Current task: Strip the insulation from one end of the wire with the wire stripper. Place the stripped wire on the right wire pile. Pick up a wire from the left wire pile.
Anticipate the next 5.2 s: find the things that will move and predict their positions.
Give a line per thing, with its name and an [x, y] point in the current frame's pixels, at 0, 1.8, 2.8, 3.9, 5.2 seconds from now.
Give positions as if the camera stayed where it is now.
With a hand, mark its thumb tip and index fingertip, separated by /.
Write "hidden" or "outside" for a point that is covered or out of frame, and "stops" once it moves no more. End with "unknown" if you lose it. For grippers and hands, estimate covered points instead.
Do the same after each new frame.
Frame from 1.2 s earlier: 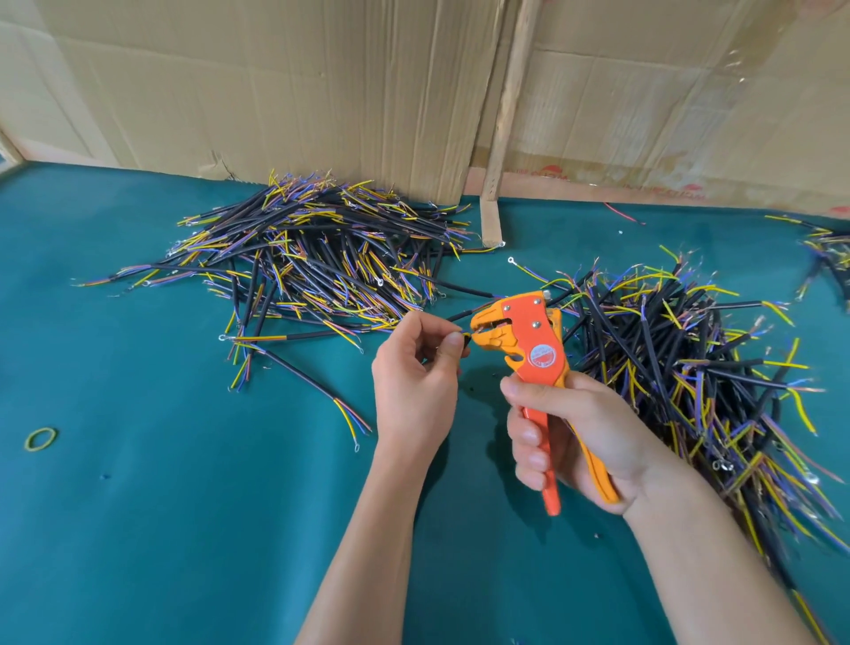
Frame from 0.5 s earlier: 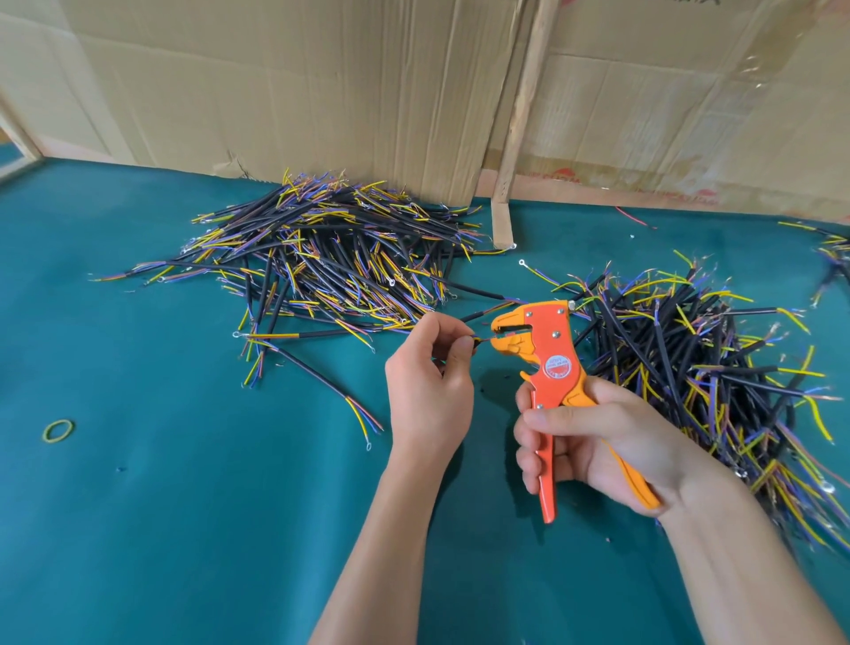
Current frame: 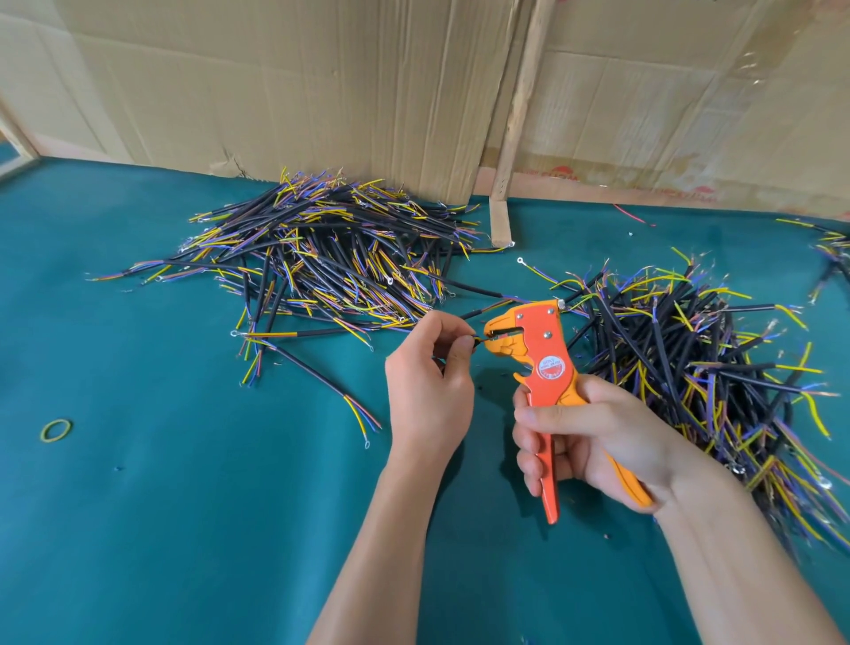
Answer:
orange wire stripper: [550, 370] [522, 350] [593, 343] [630, 321] [514, 359]
black wire with colored leads: hidden hidden hidden [516, 358] [455, 328]
left hand: [458, 343]/[471, 341] [534, 243]/[538, 243] [344, 233]/[333, 243] [475, 437]/[484, 426] [420, 243]/[432, 258]
right hand: [513, 423]/[519, 420] [400, 331]/[372, 346] [538, 355]/[530, 352] [606, 352]/[516, 318] [479, 411]/[438, 387]

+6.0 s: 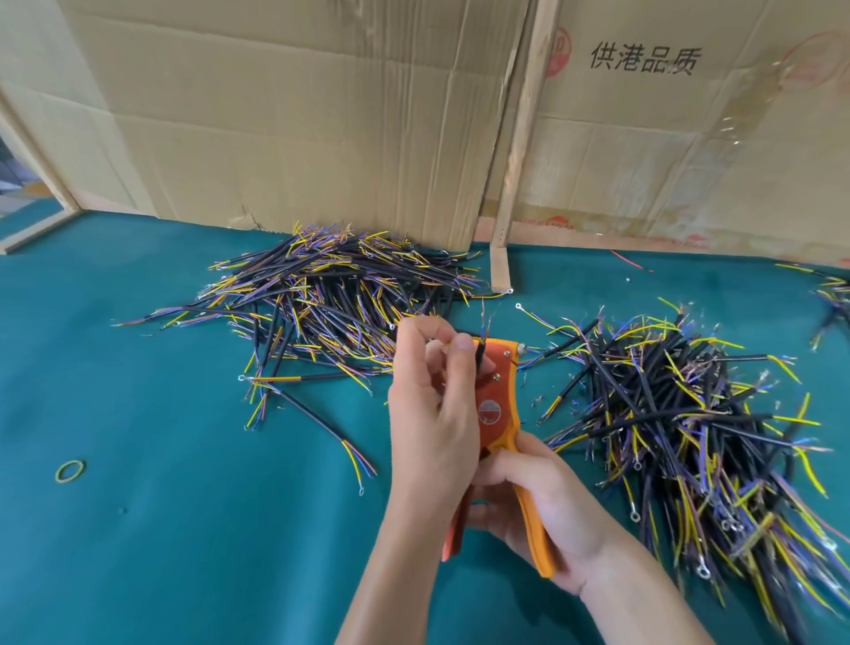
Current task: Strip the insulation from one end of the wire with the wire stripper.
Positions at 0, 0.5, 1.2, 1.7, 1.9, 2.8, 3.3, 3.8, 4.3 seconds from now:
orange wire stripper: [491, 415] [530, 400] [528, 411] [534, 412] [535, 411] [535, 407] [530, 411] [525, 412] [532, 413]
black wire with colored leads: [478, 356] [404, 383] [411, 388] stops
left hand: [461, 336]/[460, 351] [440, 349]/[435, 362] [445, 357]/[456, 345] [450, 357]/[439, 351] [448, 356]/[440, 353] stops
right hand: [455, 469]/[438, 455] [490, 448]/[453, 424] [495, 463]/[458, 447] [496, 441]/[492, 462] [497, 439]/[498, 463] [495, 454]/[498, 454] [496, 464]/[480, 454] [488, 471]/[468, 456] [490, 459]/[491, 458]

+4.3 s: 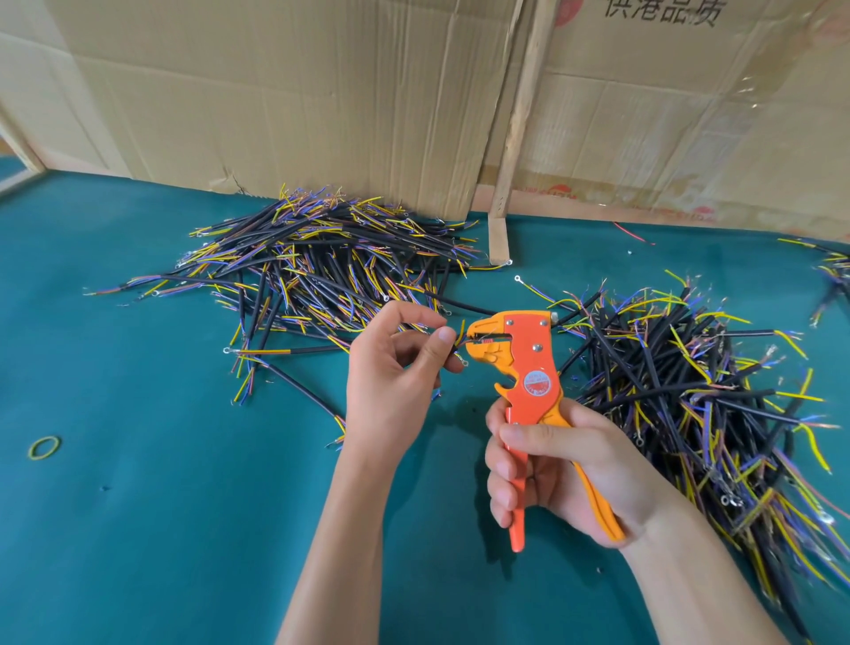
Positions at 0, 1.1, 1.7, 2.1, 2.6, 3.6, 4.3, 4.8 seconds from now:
orange wire stripper: [537, 387] [537, 385] [536, 386] [537, 386] [543, 379] [532, 385] [556, 363] [546, 364]
black wire with colored leads: [406, 367] [412, 366] [408, 365] [409, 365] [412, 365] [420, 360] [438, 364] [439, 361]
left hand: [446, 329]/[441, 330] [453, 332]/[444, 331] [450, 330]/[440, 328] [450, 330]/[441, 327] [453, 328]/[452, 328] [458, 341]/[474, 348] [475, 351]/[488, 368] [472, 355]/[469, 359]
right hand: [492, 435]/[492, 433] [497, 441]/[491, 433] [489, 430]/[500, 438] [493, 416]/[507, 443] [503, 418]/[498, 430] [497, 441]/[472, 417] [508, 414]/[480, 357] [500, 416]/[475, 348]

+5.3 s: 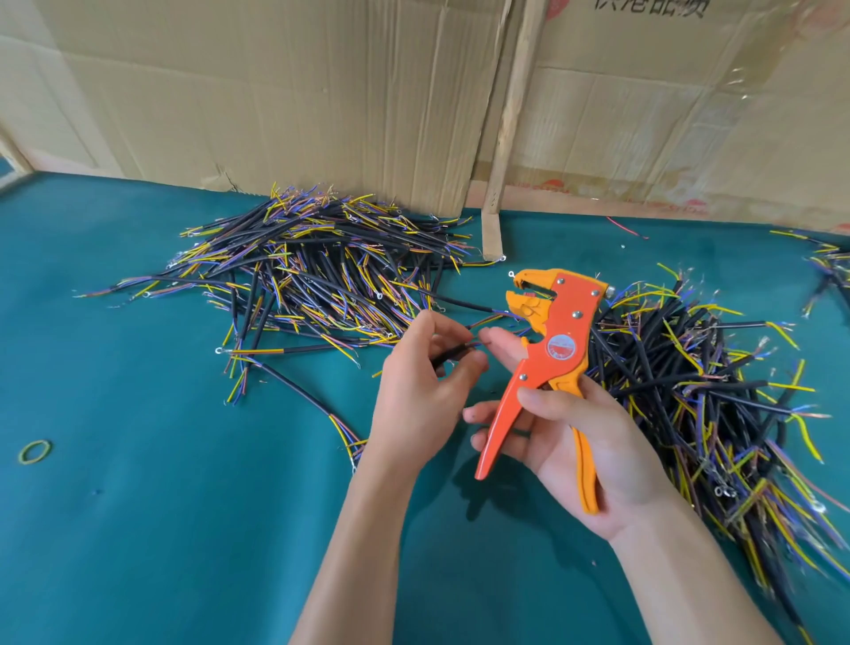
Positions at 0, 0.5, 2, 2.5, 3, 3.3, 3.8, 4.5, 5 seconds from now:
orange wire stripper: [556, 352] [560, 352] [537, 382] [529, 377] [528, 385] [530, 388] [534, 391] [542, 385] [546, 383]
black wire with colored leads: [442, 358] [424, 366] [417, 366] [416, 366] [418, 368] [423, 372] [426, 378] [436, 365] [441, 364]
left hand: [478, 358]/[468, 348] [470, 356]/[450, 360] [460, 359]/[460, 358] [454, 359]/[458, 357] [458, 364]/[447, 361] [459, 371]/[451, 366] [462, 374]/[461, 372] [461, 367]/[461, 354] [463, 366]/[457, 347]
right hand: [516, 393]/[486, 337] [528, 390]/[487, 340] [495, 419]/[502, 428] [493, 420]/[492, 422] [499, 435]/[471, 423] [506, 427]/[471, 426] [509, 426]/[482, 425] [511, 416]/[504, 422] [510, 404]/[517, 425]

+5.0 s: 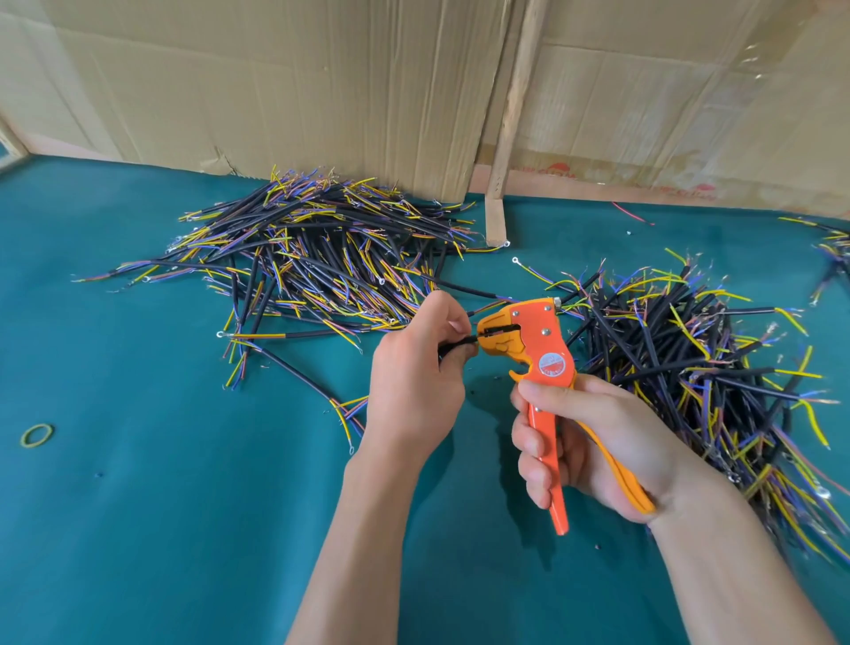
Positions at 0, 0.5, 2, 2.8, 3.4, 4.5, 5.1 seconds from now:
orange wire stripper: [550, 368] [538, 364] [527, 359] [526, 365] [531, 365] [542, 365] [543, 363]
black wire with colored leads: [444, 350] [439, 343] [406, 348] [419, 349] stops
left hand: [466, 352]/[460, 332] [459, 339]/[457, 318] [443, 331]/[457, 327] [452, 338]/[452, 342] [455, 337]/[471, 306] [461, 341]/[463, 341] [459, 335]/[458, 337]
right hand: [514, 389]/[520, 411] [510, 404]/[486, 401] [509, 412]/[479, 362] [512, 414]/[478, 370] [520, 412]/[482, 369] [522, 390]/[482, 381] [522, 381]/[479, 384]

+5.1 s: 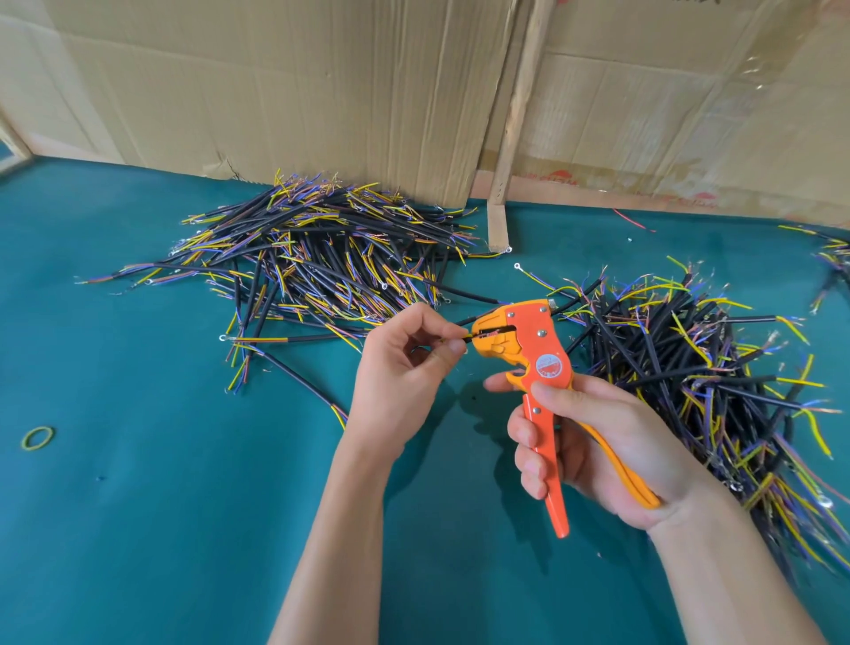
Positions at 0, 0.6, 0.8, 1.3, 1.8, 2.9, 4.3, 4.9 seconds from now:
orange wire stripper: [547, 370] [546, 370] [546, 371] [549, 370] [548, 366] [528, 368] [598, 343] [546, 359]
black wire with colored leads: [421, 350] [421, 350] [421, 350] [421, 351] [415, 346] [403, 345] [440, 385] [440, 331]
left hand: [463, 341]/[462, 343] [464, 342]/[462, 344] [465, 343]/[462, 345] [464, 343]/[462, 344] [460, 337]/[459, 337] [447, 334]/[449, 328] [476, 372]/[494, 365] [443, 319]/[455, 291]
right hand: [526, 388]/[483, 390] [526, 397]/[484, 398] [525, 395]/[485, 399] [527, 388]/[486, 404] [516, 386]/[513, 411] [459, 425]/[509, 426] [548, 381]/[525, 359] [515, 411]/[479, 389]

